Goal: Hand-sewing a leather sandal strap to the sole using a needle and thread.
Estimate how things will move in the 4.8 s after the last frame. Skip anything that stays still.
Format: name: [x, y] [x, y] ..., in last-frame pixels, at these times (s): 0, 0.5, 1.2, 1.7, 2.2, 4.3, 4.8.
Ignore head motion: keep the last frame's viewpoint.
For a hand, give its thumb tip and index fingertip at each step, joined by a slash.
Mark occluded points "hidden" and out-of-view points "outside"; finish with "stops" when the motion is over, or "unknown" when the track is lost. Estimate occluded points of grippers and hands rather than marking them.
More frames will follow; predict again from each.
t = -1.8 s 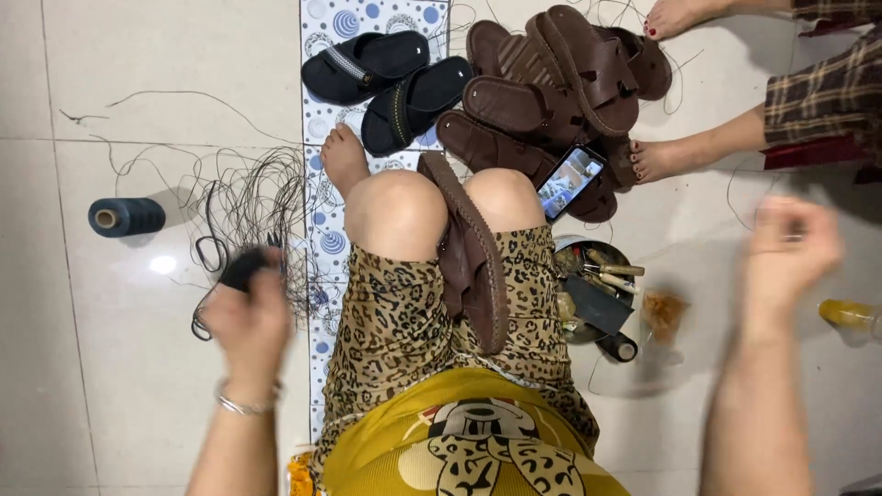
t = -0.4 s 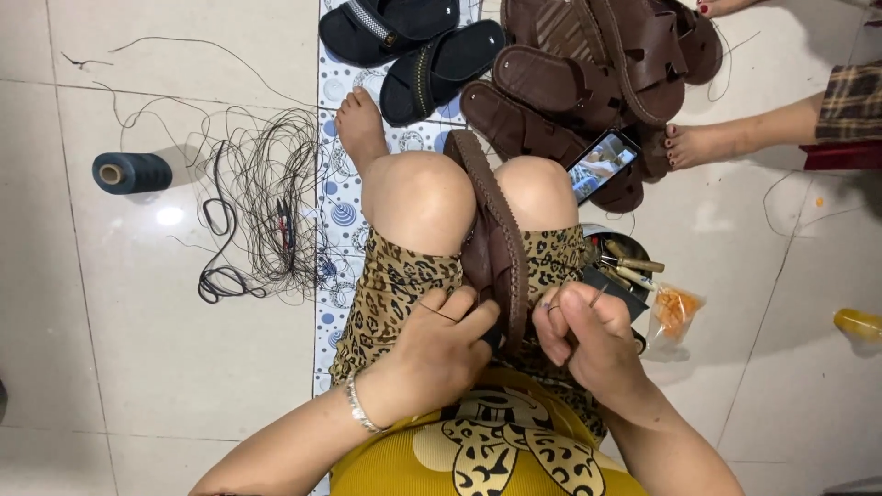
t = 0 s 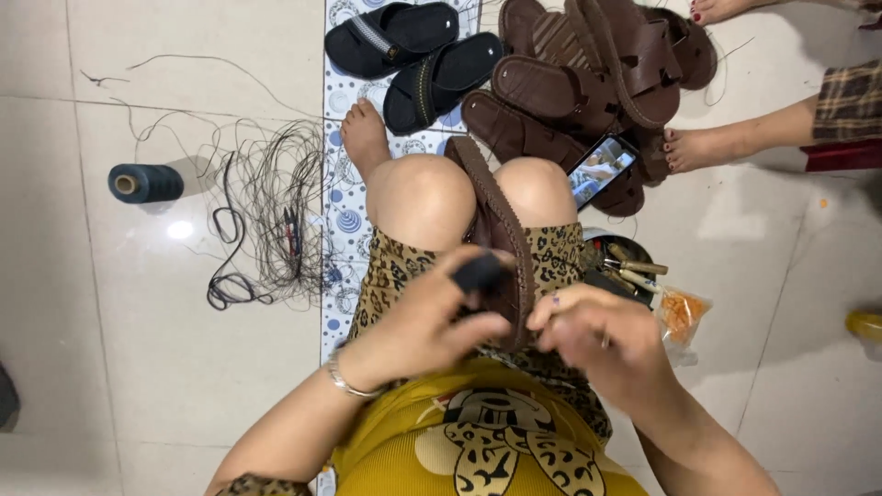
brown leather sandal: [499, 240] [500, 241] [493, 219] [503, 228] [490, 234] [496, 240] [493, 233]
wooden-handled sewing awl: [586, 331] [581, 314] [562, 309] [553, 299] [658, 328] [628, 275] [568, 299]
dark stitching thread: [524, 328] [484, 299] [496, 299] [508, 298] [563, 311] [456, 292] [491, 301]
left hand: [502, 326]/[508, 293] [298, 236]/[286, 227] [530, 326]/[517, 243] [503, 351]/[514, 333] [495, 287]/[505, 258] [269, 225]/[275, 247] [506, 314]/[475, 242]
right hand: [562, 322]/[550, 348] [583, 332]/[550, 299] [586, 318]/[553, 281] [563, 305]/[550, 277] [644, 342]/[624, 292] [610, 310]/[601, 231] [586, 322]/[540, 291]

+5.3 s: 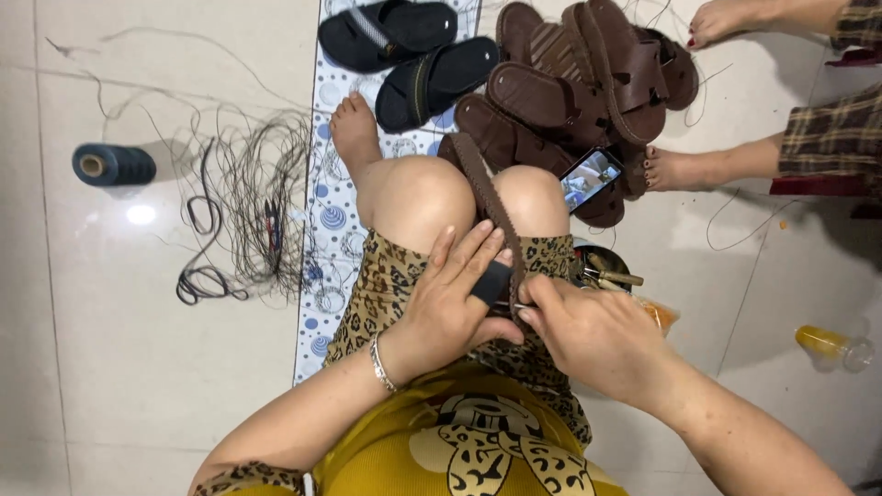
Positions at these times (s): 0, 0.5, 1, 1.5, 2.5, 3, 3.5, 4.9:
brown leather sandal: [496, 234] [499, 253] [505, 253] [507, 252] [497, 252] [504, 255] [507, 251] [501, 248]
wooden-handled sewing awl: [544, 310] [548, 319] [593, 322] [538, 330] [565, 316] [598, 295] [571, 315] [605, 312]
dark stitching thread: [498, 311] [501, 310] [545, 313] [503, 316] [518, 314] [467, 302] [504, 308] hidden
left hand: [525, 340]/[513, 254] [491, 317]/[495, 315] [517, 319]/[506, 310] [488, 315]/[496, 282] [500, 302]/[458, 324] [406, 293]/[411, 290] [513, 324]/[492, 255] [499, 304]/[504, 265]
right hand: [532, 313]/[538, 302] [546, 320]/[546, 299] [583, 323]/[568, 328] [533, 320]/[528, 306] [578, 284]/[554, 323] [567, 322]/[554, 265] [585, 331]/[548, 301] [605, 321]/[579, 285]

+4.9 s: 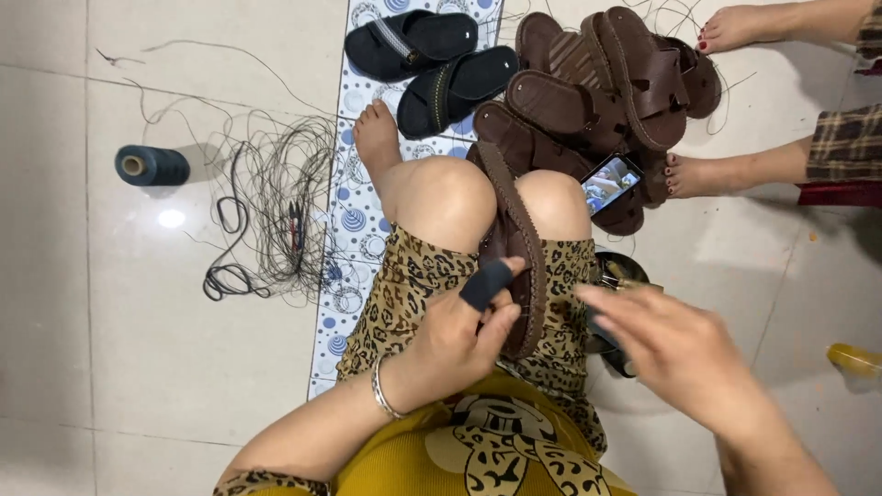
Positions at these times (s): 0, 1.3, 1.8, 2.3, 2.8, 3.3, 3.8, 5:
brown leather sandal: [514, 248] [515, 255] [511, 258] [515, 254] [510, 269] [503, 265] [505, 266] [512, 278]
wooden-handled sewing awl: [617, 317] [660, 334] [694, 386] [689, 311] [558, 349] [528, 345] [520, 348] [545, 343]
left hand: [511, 303]/[516, 263] [530, 302]/[519, 272] [537, 331]/[527, 264] [321, 245]/[298, 222] [493, 352]/[456, 363] [486, 362]/[454, 372] [493, 361]/[464, 373] [484, 363]/[503, 348]
right hand: [618, 326]/[591, 288] [645, 333]/[627, 299] [709, 387]/[682, 402] [721, 335]/[741, 287] [544, 358]/[530, 327] [525, 355]/[500, 330] [504, 342]/[507, 327] [543, 365]/[519, 328]

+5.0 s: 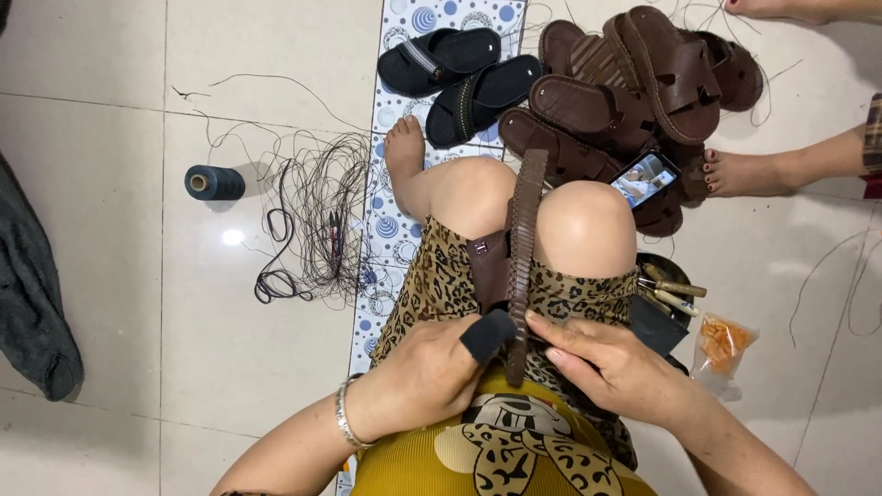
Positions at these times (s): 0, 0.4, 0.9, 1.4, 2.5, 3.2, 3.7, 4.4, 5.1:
brown leather sandal: [514, 269] [510, 250] [517, 250] [501, 244] [541, 221] [546, 184] [566, 167] [563, 170] [546, 161]
wooden-handled sewing awl: [558, 338] [590, 351] [593, 345] hidden [851, 340] hidden hidden hidden hidden
dark stitching thread: hidden hidden hidden hidden [555, 328] [556, 298] [565, 292] [569, 288] [568, 282]
left hand: [488, 353]/[503, 334] [530, 356]/[501, 259] [517, 334]/[514, 248] [512, 333]/[490, 238] [522, 327]/[534, 309] [544, 301]/[554, 289] [556, 289]/[564, 276] [559, 285]/[567, 273] [559, 281]/[566, 273]
right hand: [558, 360]/[531, 323] [581, 368]/[570, 316] [595, 320]/[578, 321] unknown

